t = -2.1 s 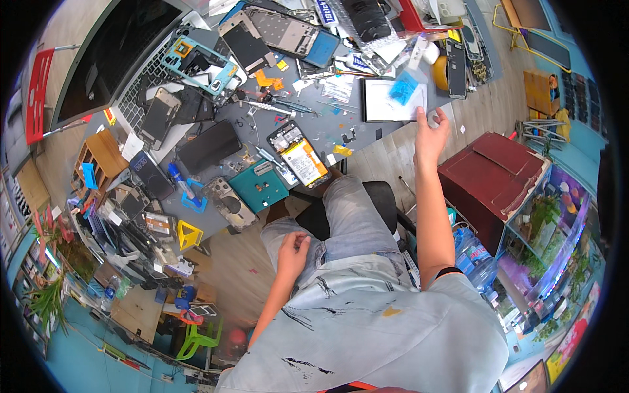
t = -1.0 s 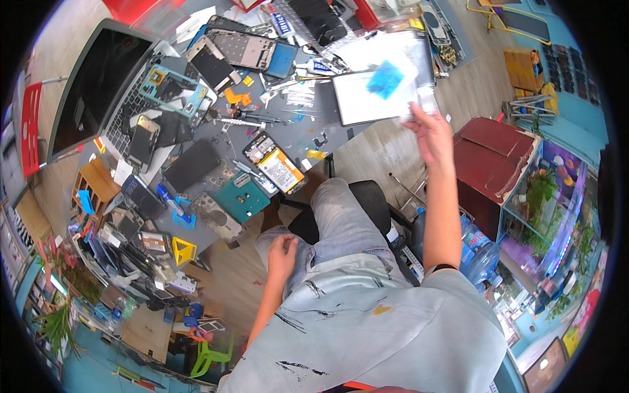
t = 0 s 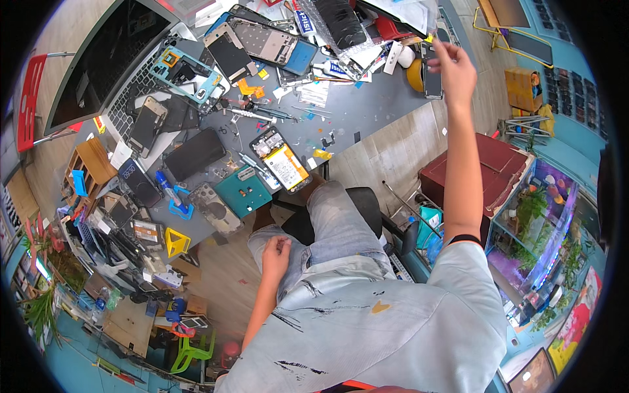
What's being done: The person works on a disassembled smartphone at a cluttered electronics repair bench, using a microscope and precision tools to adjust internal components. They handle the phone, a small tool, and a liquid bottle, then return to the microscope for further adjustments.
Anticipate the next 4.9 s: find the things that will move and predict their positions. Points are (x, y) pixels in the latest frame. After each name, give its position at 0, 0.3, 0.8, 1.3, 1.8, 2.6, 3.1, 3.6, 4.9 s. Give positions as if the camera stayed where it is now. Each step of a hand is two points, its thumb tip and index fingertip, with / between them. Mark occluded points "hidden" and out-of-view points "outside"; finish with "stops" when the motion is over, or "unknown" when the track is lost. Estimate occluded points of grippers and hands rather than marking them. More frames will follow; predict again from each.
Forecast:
small metal razor blade: hidden (390, 93) (388, 95) (389, 96) (397, 108) (209, 319) (185, 365) (215, 375) (228, 392)
left hand: (288, 242)/(285, 239) (290, 239)/(286, 237) (289, 241)/(285, 238) (287, 245)/(283, 242) (286, 242)/(281, 240) (210, 330)/(207, 322) (188, 371)/(186, 366) (218, 380)/(217, 377) (231, 392)/(230, 391)
right hand: (430, 45)/(434, 48) (388, 100)/(391, 93) (389, 100)/(392, 97) (387, 101)/(393, 99) (398, 110)/(399, 110) (215, 318)/(215, 314) (184, 364)/(185, 361) (214, 374)/(213, 372) (227, 392)/(227, 391)

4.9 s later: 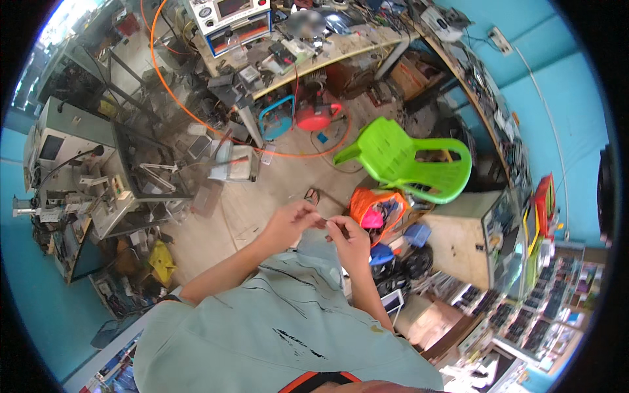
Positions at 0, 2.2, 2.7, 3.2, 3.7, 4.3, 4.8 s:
small metal razor blade: (325, 222) (333, 18) hidden hidden hidden hidden (345, 5)
left hand: (315, 218)/(316, 219) (350, 42)/(341, 24) stops
right hand: (329, 227)/(329, 224) (337, 19)/(336, 19) (335, 18)/(333, 18) (336, 15)/(335, 15) (336, 18)/(334, 18) (351, 1)/(350, 0) (347, 6)/(345, 5)

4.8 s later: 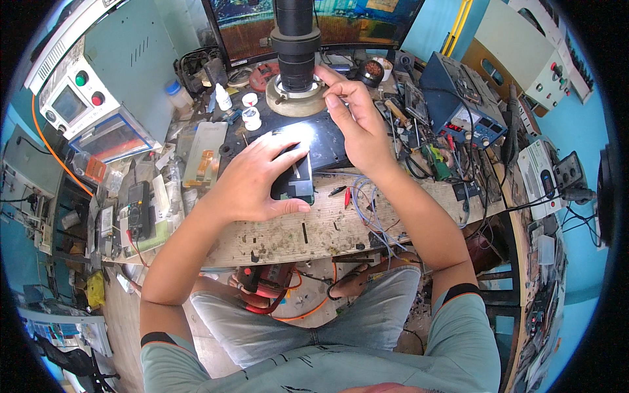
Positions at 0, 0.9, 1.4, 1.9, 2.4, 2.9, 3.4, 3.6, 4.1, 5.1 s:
small metal razor blade: (325, 93) (330, 110) hidden hidden hidden hidden hidden hidden hidden hidden
right hand: (329, 99)/(326, 95) (338, 112)/(336, 109) (313, 126)/(313, 123) stops

